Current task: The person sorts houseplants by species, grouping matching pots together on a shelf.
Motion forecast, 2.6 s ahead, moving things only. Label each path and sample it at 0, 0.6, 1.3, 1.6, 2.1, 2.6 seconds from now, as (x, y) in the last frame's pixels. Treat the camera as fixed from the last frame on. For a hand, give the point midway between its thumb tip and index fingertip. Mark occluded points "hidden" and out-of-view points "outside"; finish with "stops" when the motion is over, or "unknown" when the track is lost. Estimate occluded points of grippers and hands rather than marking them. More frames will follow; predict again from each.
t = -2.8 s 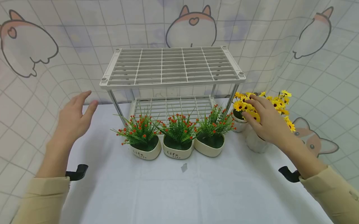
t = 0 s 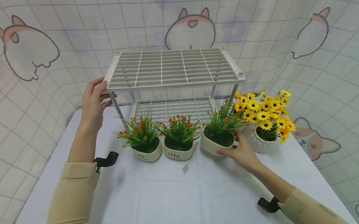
orange-flowered plant in cream pot: (219, 133) (226, 126) (217, 91) (210, 72) (194, 57) (181, 55)
right hand: (221, 138) (227, 133) (219, 102) (211, 83) (197, 68) (191, 67)

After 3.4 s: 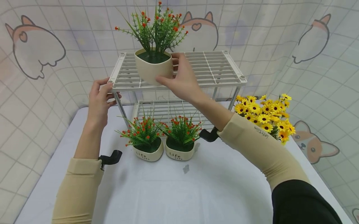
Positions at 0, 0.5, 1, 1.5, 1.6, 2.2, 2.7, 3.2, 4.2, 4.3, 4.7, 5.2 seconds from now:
orange-flowered plant in cream pot: (154, 54) (142, 51) (138, 51) stops
orange-flowered plant in cream 'Life' pot: (180, 141) (180, 141) (180, 141) (180, 141) (180, 141) (180, 141) (181, 140) (181, 140) (199, 129) (200, 127) (202, 124) (206, 104)
right hand: (164, 68) (153, 67) (153, 65) (185, 100) (195, 106) (198, 139) (187, 142) (184, 144) (202, 134) (203, 134) (205, 131) (207, 113)

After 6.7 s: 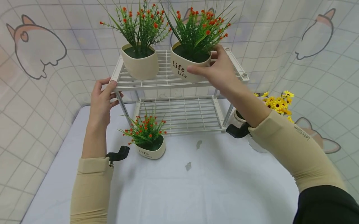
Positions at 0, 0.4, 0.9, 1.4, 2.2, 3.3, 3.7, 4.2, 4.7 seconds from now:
orange-flowered plant in cream 'Life' pot: (192, 49) (184, 48) (180, 46) stops
orange-flowered plant in cream 'Life' pot: (149, 139) (149, 139) (149, 139) (149, 139) (149, 139) (149, 140) (149, 139) (153, 141) (164, 143)
right hand: (196, 61) (189, 57) (183, 55) (187, 64) (186, 112) (160, 143) (155, 143) (157, 143) (169, 144)

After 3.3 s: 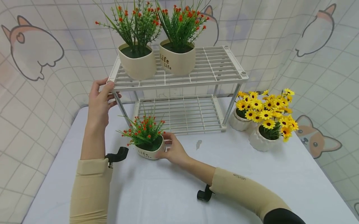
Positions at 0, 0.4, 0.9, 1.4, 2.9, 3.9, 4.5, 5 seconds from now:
orange-flowered plant in cream 'Life' pot: (148, 140) (148, 140) (152, 141) (163, 143) (215, 114) (237, 52) (224, 47) (221, 42)
right hand: (159, 143) (155, 144) (157, 143) (168, 144) (218, 117) (238, 64) (226, 56) (221, 53)

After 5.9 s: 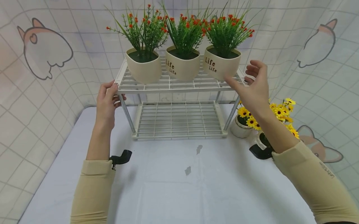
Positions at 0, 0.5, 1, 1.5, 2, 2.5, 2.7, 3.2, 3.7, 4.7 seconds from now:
yellow daisies in white pot: (269, 138) (269, 138) (269, 138) (269, 138) (269, 138) (270, 138) (270, 138) (270, 138) (270, 137) (237, 140)
right hand: (236, 71) (247, 90) (263, 112) (287, 130) (279, 143) (269, 142) (267, 137) (265, 137) (266, 138) (234, 140)

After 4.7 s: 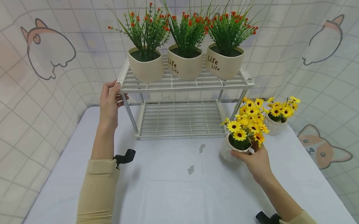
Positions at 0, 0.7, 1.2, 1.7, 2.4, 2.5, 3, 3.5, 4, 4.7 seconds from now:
yellow daisies in white pot: (240, 139) (210, 129) (200, 123) (190, 120) (172, 117) (169, 116) (160, 116) (152, 114) stops
right hand: (237, 139) (209, 130) (199, 124) (191, 124) (175, 122) (174, 122) (166, 122) (158, 119) (159, 122) (183, 133)

